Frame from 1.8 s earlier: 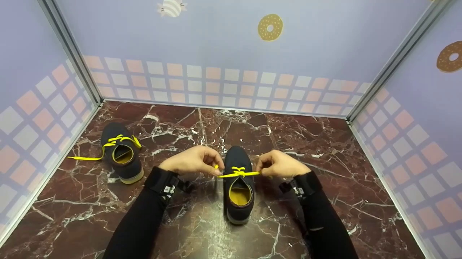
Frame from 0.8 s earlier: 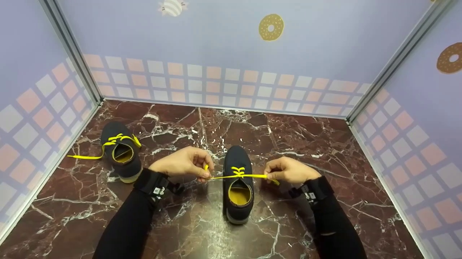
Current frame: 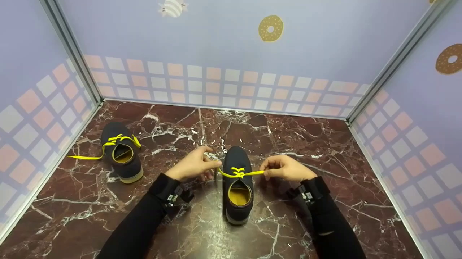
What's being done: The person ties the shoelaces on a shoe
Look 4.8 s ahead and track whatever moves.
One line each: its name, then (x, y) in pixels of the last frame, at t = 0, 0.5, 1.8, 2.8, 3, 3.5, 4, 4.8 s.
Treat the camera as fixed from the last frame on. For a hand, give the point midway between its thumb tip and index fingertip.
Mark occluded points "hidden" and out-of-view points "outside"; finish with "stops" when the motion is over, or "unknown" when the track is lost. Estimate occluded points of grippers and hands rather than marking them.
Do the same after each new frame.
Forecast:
left hand: (215, 155) (223, 166) (227, 155) (227, 155) (227, 159) (226, 165) stops
right hand: (260, 171) (260, 170) (262, 163) (264, 159) (263, 158) (261, 169) (254, 153) (241, 164)

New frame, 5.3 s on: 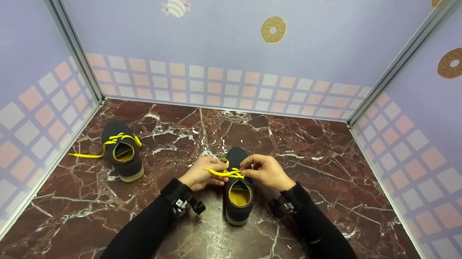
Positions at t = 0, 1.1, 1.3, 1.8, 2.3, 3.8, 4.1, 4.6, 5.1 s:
left hand: (226, 165) (227, 165) (227, 165) (227, 166) (227, 165) (227, 165) (226, 166) (217, 157) (214, 158)
right hand: (239, 167) (263, 169) (263, 170) (244, 154) (246, 162) (232, 174) stops

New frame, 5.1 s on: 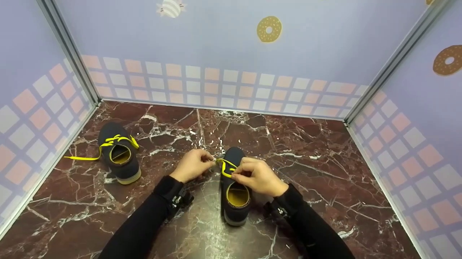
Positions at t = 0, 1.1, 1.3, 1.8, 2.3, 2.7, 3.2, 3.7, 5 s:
left hand: (212, 159) (215, 158) (212, 159) (205, 164) (204, 167) (205, 171) (204, 175) (205, 176) (208, 178)

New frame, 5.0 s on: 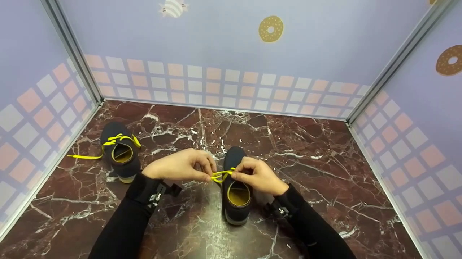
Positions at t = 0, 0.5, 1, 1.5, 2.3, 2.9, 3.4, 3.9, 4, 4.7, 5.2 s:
yellow shoelace: (227, 173) (228, 174) (231, 174) (231, 173) (230, 174) (233, 173) (233, 174) (232, 175) (232, 174) (234, 175) (236, 175)
left hand: (209, 177) (216, 183) (225, 188) (223, 185) (226, 191) (237, 188) (231, 179) (225, 168) (226, 169) (229, 173) (229, 173)
right hand: (231, 173) (231, 172) (232, 171) (232, 171) (232, 171) (233, 171) (232, 171) (232, 171) (232, 172) (235, 170) (239, 185)

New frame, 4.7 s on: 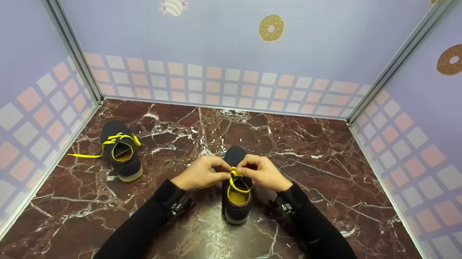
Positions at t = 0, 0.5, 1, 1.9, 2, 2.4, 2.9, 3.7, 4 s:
right hand: (235, 169) (239, 185) (238, 190) (251, 183) (253, 183) (255, 181) (244, 180) (242, 177) (242, 176)

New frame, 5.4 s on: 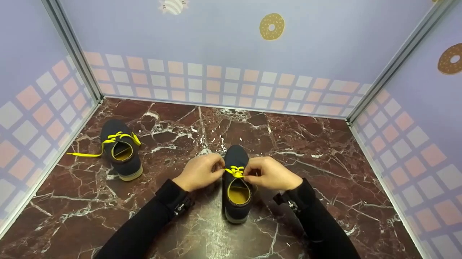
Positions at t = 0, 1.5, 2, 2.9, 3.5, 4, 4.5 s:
left hand: (220, 166) (232, 172) (232, 172) (233, 172) (233, 172) (233, 171) (233, 168)

